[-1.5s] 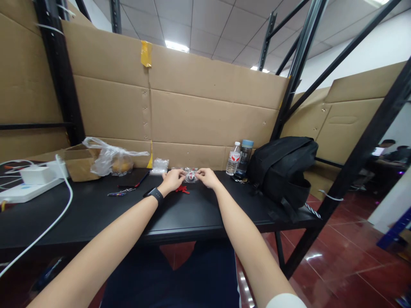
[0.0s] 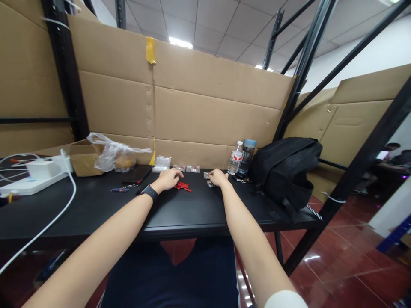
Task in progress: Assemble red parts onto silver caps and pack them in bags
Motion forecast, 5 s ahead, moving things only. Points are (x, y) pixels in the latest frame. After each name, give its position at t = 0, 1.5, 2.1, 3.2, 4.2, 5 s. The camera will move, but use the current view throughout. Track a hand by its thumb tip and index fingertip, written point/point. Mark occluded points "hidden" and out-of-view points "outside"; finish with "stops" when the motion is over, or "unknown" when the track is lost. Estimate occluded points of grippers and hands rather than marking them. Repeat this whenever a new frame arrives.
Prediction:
silver cap: hidden (200, 170) (194, 172) (195, 175) (195, 178) (195, 183)
small red part: hidden hidden (187, 172) (191, 176) (194, 179) (195, 180)
left hand: (177, 178)/(183, 178) (191, 175)/(191, 176) (188, 172)/(187, 174) (190, 178)/(190, 181) (195, 188)/(193, 180) (184, 188)/(186, 187)
right hand: (211, 176)/(209, 179) (195, 177)/(196, 165) (188, 181)/(190, 173) (194, 181)/(193, 180) (197, 182)/(195, 182) (206, 185)/(205, 178)

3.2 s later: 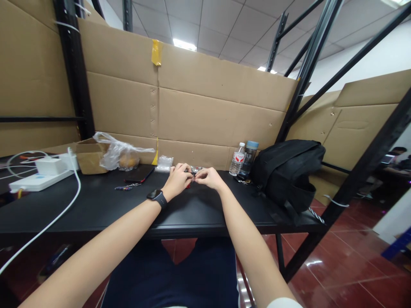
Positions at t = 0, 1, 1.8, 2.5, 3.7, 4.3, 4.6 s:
silver cap: hidden hidden hidden (213, 183) (195, 173) (199, 182) (199, 190)
small red part: hidden hidden hidden hidden (190, 174) (198, 180) (199, 185)
left hand: (192, 179)/(192, 181) (197, 188)/(195, 181) (186, 188)/(188, 187) (187, 177)/(189, 176) (189, 174)/(189, 174) (193, 189)/(195, 186) (196, 185)/(200, 188)
right hand: (196, 181)/(195, 181) (199, 182)/(197, 182) (208, 185)/(207, 179) (211, 185)/(210, 179) (191, 174)/(192, 177) (200, 179)/(200, 181) (201, 185)/(202, 187)

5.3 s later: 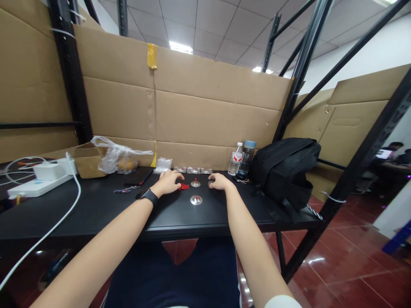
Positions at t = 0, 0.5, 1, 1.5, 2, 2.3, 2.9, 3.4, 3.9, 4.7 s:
silver cap: (195, 184) (195, 184) (195, 184) (195, 184) (195, 184) (195, 184) (198, 183) (201, 184) (196, 173) (195, 173)
silver cap: (196, 200) (196, 200) (196, 200) (196, 200) (196, 200) (196, 200) (196, 200) (196, 201) (190, 173) hidden
small clear zip bag: hidden hidden (163, 167) (163, 171) (163, 177) (162, 178) hidden hidden hidden (190, 173)
left hand: (179, 184)/(183, 181) (157, 179)/(162, 173) (158, 175)/(162, 173) (160, 174)/(161, 169) (160, 180)/(162, 179) (157, 181)/(161, 179) (187, 175)/(194, 176) (198, 200)/(198, 201) (188, 174)/(188, 175) (187, 169)/(188, 171)
right hand: (210, 188)/(208, 180) (210, 189)/(207, 183) (208, 190)/(207, 183) (207, 189)/(207, 183) (208, 190)/(207, 183) (208, 189)/(207, 182) (201, 184)/(195, 183) (205, 184)/(201, 184) (197, 176)/(197, 178) (198, 175)/(194, 168)

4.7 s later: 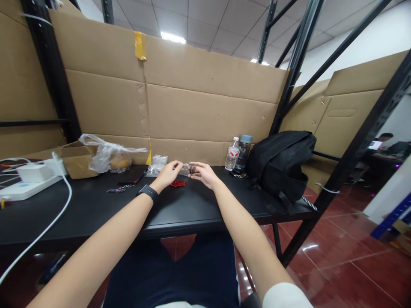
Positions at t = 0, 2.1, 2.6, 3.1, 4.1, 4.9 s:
small clear zip bag: (186, 170) (191, 176) (190, 175) (189, 175) (192, 177) (191, 174)
right hand: (194, 172)/(189, 165) (196, 186)/(197, 181) (195, 185)/(196, 182) (193, 182)/(194, 183) (193, 176)/(196, 170) (198, 176)/(196, 170)

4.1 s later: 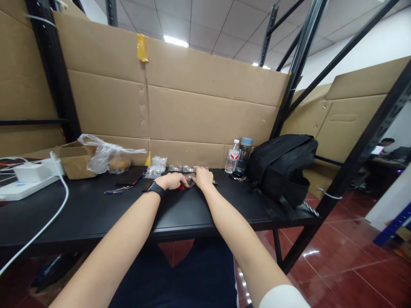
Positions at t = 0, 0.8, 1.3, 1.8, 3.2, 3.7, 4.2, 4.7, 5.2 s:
small clear zip bag: (191, 179) (190, 175) (188, 177) (189, 174) (202, 167) (203, 168) (203, 168) hidden hidden
silver cap: hidden hidden hidden hidden hidden hidden (213, 179) (207, 173) (193, 171)
left hand: (178, 184)/(188, 187) (184, 176)/(183, 172) (181, 182)/(186, 180) (184, 175)/(184, 177) unknown
right hand: (193, 177)/(196, 172) (197, 177)/(196, 171) (194, 182)/(190, 180) (194, 174)/(195, 173) (202, 168)/(203, 165) (211, 177)/(206, 172) (216, 186)/(209, 178) (203, 180)/(203, 172) (191, 179)/(189, 169)

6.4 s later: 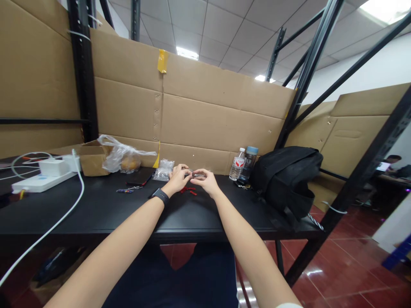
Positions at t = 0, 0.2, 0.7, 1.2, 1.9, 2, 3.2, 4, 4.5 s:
silver cap: hidden hidden hidden hidden hidden hidden (212, 179) (200, 174) (200, 174)
left hand: (191, 175)/(191, 176) (191, 175)/(192, 176) (191, 175)/(191, 176) (196, 180)/(196, 175) (192, 189)/(193, 190) (192, 189)/(192, 190) (194, 178)/(193, 179) (193, 174)/(193, 175) (193, 175)/(193, 176)
right hand: (192, 182)/(195, 173) (192, 182)/(195, 175) (195, 174)/(194, 177) (196, 178)/(196, 181) (208, 186)/(207, 181) (209, 190)/(208, 182) (209, 187)/(210, 179) (195, 182)/(198, 173) (194, 182)/(197, 174)

